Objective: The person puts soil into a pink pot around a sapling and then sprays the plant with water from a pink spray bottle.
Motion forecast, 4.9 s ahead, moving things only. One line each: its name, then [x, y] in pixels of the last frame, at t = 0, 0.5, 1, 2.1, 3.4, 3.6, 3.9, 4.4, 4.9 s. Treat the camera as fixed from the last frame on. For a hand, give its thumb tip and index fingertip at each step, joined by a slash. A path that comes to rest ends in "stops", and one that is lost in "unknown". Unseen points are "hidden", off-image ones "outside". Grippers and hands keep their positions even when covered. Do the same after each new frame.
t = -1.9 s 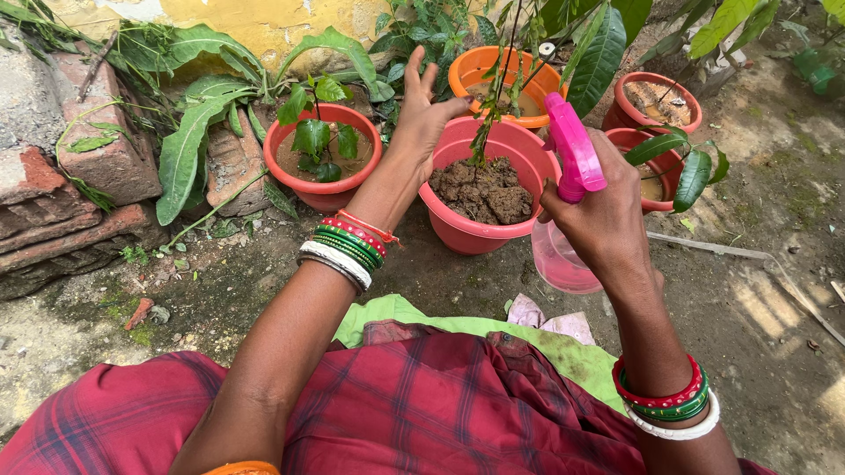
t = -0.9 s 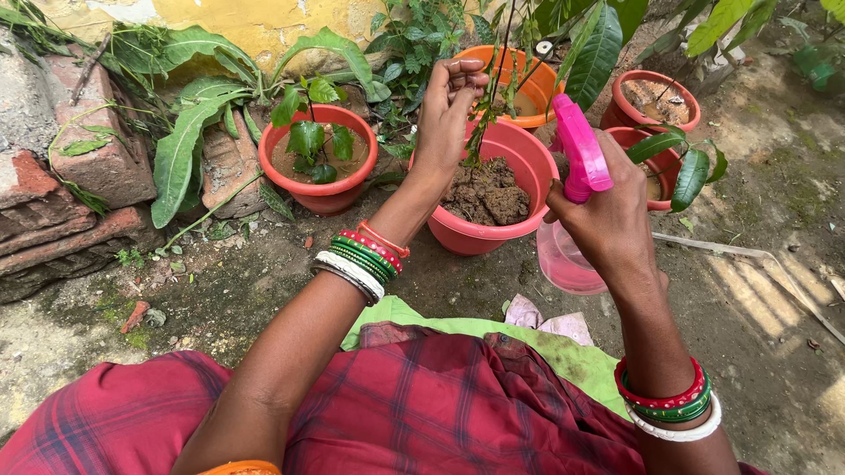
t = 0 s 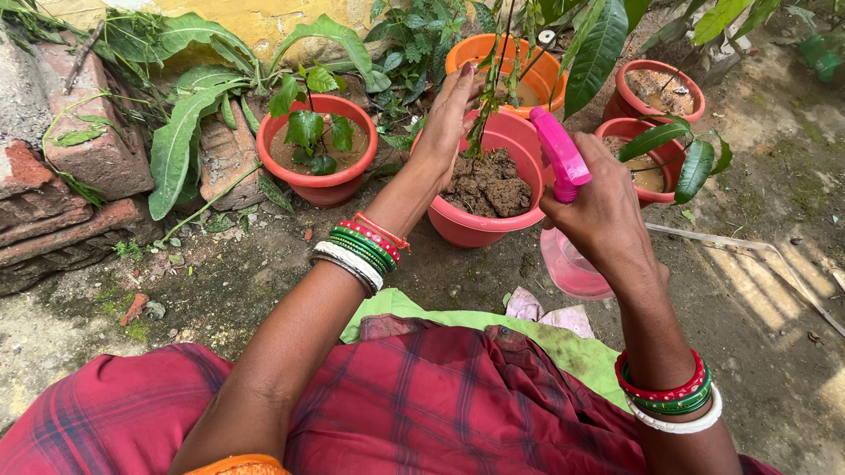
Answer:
left hand: [464, 70]/[478, 70] [465, 84]/[478, 82] [465, 89]/[481, 89] [466, 86]/[479, 78] [466, 85]/[479, 77] [465, 85]/[477, 78] [466, 85]/[476, 81] [461, 88]/[469, 82] [468, 90]/[475, 87]
right hand: [548, 190]/[561, 151] [548, 193]/[555, 146] [545, 194]/[559, 151] [541, 203]/[549, 158] [542, 198]/[557, 150] [540, 204]/[550, 156] [540, 211]/[548, 170] stops

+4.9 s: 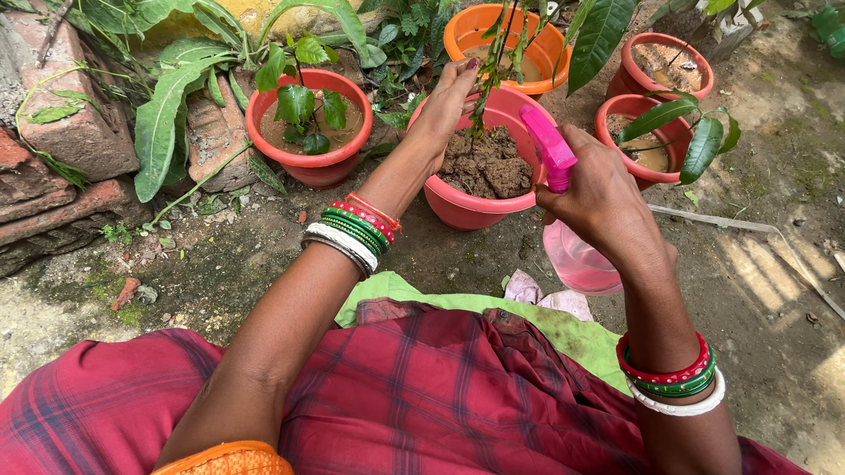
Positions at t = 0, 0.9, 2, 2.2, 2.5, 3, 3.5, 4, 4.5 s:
pink spray bottle: [560, 187] [559, 185] [556, 187] [556, 187] [556, 186] [556, 188] [558, 184] [566, 182] [578, 176]
left hand: [471, 68]/[477, 65] [470, 68]/[477, 63] [468, 65]/[476, 67] [468, 68]/[476, 67] [468, 70]/[475, 68] [467, 71]/[478, 71] [458, 57]/[474, 55] [460, 43]/[478, 34] [474, 40]/[489, 26]
right hand: [540, 192]/[551, 145] [542, 186]/[552, 140] [541, 199]/[545, 140] [541, 200]/[550, 139] [542, 196]/[548, 142] [541, 198]/[545, 139] [540, 191]/[546, 133] [547, 182]/[561, 142] [557, 181]/[566, 129]

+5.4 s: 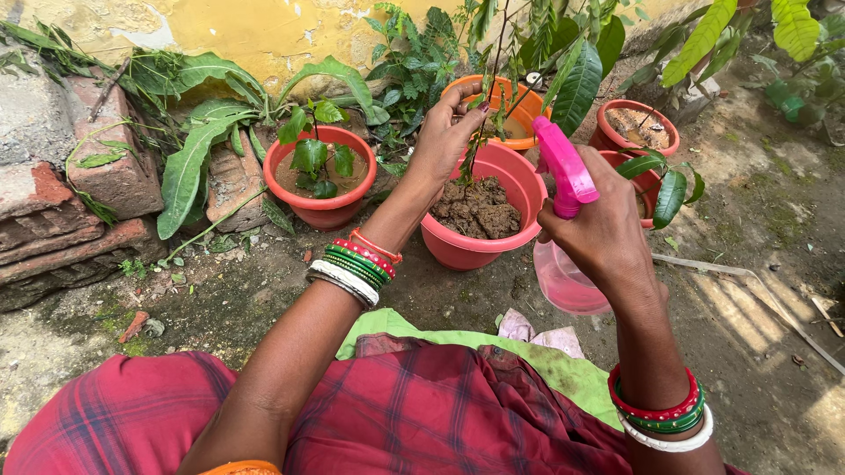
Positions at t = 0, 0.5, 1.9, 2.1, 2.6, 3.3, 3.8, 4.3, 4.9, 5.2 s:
pink spray bottle: [566, 211] [572, 209] [565, 216] [563, 217] [557, 219] stops
left hand: [481, 110]/[484, 88] [479, 111]/[467, 79] [494, 129]/[492, 99] [492, 133]/[488, 101] [490, 136]/[487, 107] [482, 142]/[485, 112] [484, 146]/[480, 114] [483, 144]/[481, 111] [479, 143]/[474, 115] [476, 146]/[481, 128]
right hand: [542, 206]/[552, 164] [554, 202]/[566, 159] [543, 210]/[556, 177] [542, 211]/[553, 176] [540, 218]/[546, 180] [534, 225]/[550, 192] [538, 227]/[549, 192] [539, 227]/[553, 195] [536, 223]/[551, 191] [536, 223]/[546, 184]

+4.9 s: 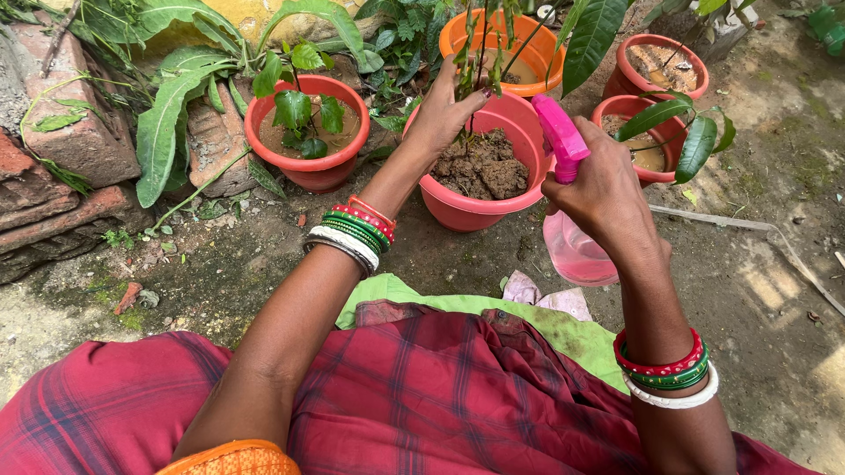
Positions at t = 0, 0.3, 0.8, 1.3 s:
left hand: [486, 93]/[480, 62] [483, 97]/[488, 76] [483, 96]/[486, 76] [483, 98]/[487, 84]

